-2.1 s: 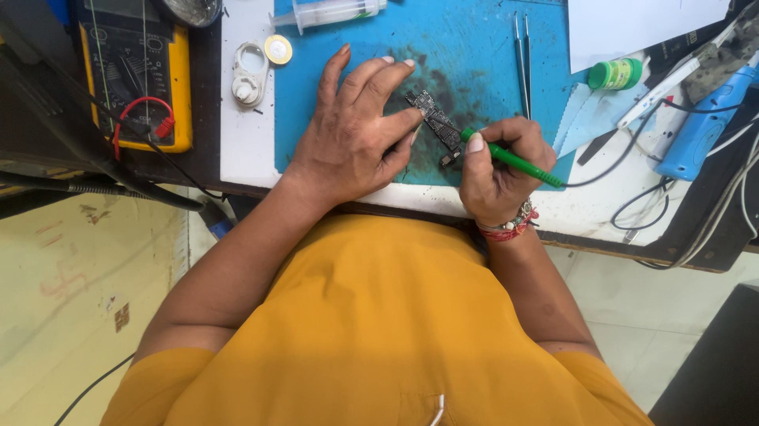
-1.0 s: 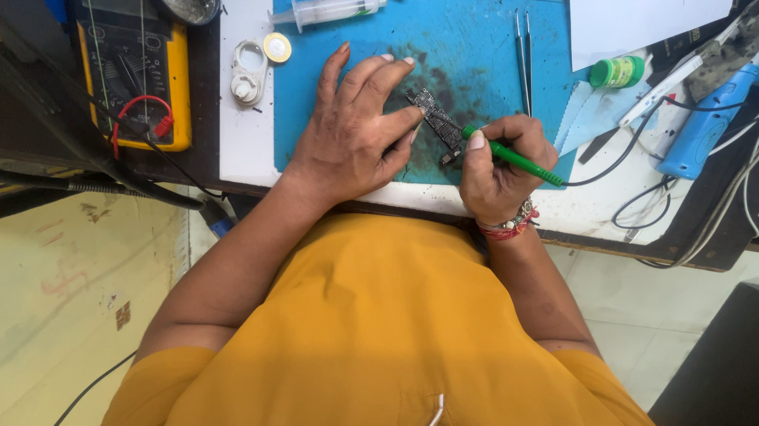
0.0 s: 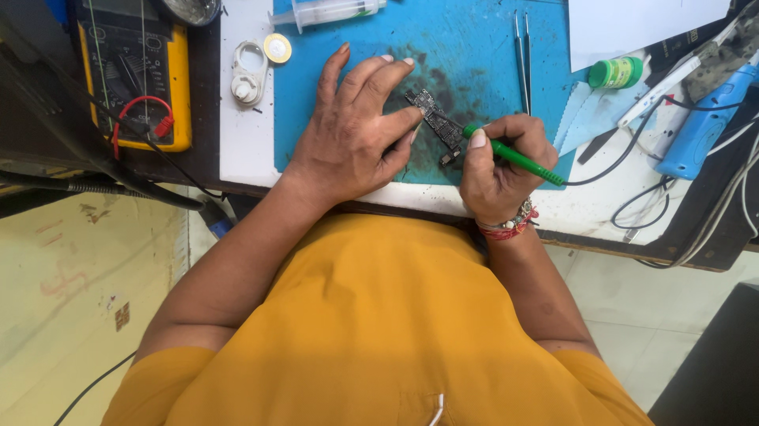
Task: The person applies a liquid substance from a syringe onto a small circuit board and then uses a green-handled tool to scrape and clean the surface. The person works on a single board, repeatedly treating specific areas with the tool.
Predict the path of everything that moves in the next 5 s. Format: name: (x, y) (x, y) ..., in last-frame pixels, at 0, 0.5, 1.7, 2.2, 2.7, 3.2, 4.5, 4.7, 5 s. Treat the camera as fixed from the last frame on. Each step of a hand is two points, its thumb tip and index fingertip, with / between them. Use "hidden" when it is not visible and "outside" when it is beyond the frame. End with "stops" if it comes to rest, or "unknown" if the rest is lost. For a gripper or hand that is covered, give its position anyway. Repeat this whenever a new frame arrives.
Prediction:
small phone circuit board: (440, 122) (439, 121) (443, 102) (439, 101) stops
green-handled corded tool: (500, 149) (502, 149) (530, 128) (498, 153) (491, 157) (487, 157) stops
left hand: (412, 135)/(411, 120) (413, 133)/(410, 119) (415, 134)/(404, 107) stops
right hand: (483, 129)/(490, 134) (488, 129)/(495, 134) (521, 123)/(527, 104) (484, 136)/(491, 127) (476, 144)/(485, 142) (471, 144)/(481, 141) stops

